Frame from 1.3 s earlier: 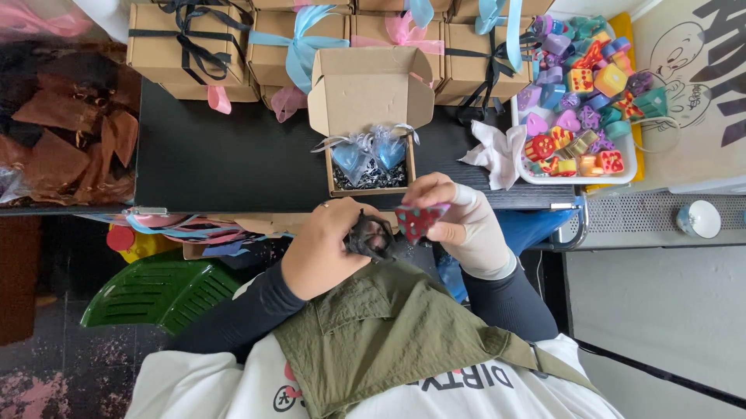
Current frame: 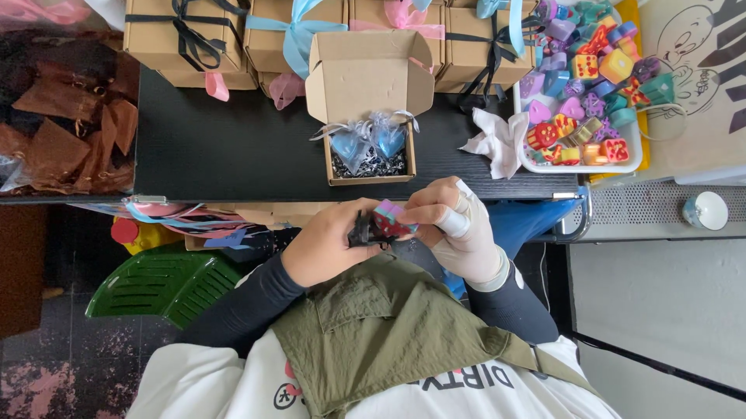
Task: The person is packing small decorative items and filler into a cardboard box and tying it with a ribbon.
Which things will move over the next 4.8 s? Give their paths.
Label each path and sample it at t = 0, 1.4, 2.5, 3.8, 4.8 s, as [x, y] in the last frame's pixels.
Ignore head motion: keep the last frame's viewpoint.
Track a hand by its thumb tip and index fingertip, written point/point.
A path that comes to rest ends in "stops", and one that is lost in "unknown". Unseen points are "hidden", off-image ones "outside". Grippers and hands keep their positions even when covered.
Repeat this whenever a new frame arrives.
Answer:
red strawberry-shaped decoration: [393, 222] [374, 230] [339, 228] [389, 180] [378, 178]
black organza drawstring pouch: [366, 230] [373, 226] [342, 225] [376, 169] [375, 172]
left hand: [378, 252]/[385, 209] [374, 219]/[396, 201] [325, 176]/[350, 163] [367, 199]/[359, 191] [347, 170]/[342, 169]
right hand: [408, 230]/[404, 218] [388, 240]/[400, 226] [374, 271]/[395, 258] [393, 169]/[399, 153] [394, 176]/[441, 123]

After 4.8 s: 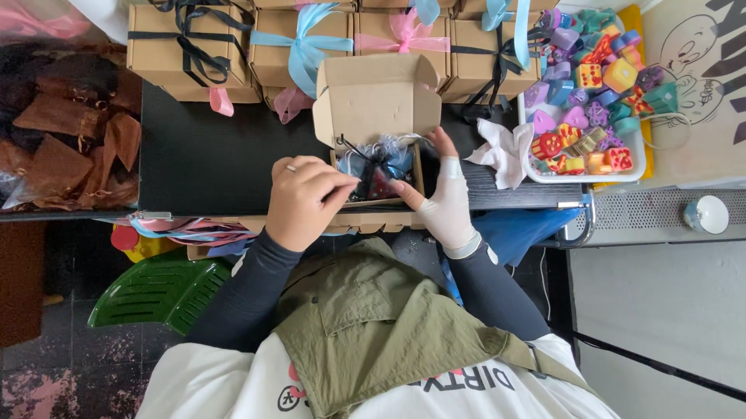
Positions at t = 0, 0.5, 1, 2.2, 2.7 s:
small cardboard box with hinged lid: [377, 154] [377, 154] [377, 155] [387, 160] [391, 187]
left hand: [346, 179]/[342, 178] [347, 209]/[345, 194] [360, 216]/[320, 138] [370, 216]/[325, 125] [355, 215]/[330, 143]
right hand: [394, 183]/[440, 130] [390, 204]/[397, 182] [411, 207]/[410, 196] [432, 172]/[430, 125] [403, 255]/[439, 151]

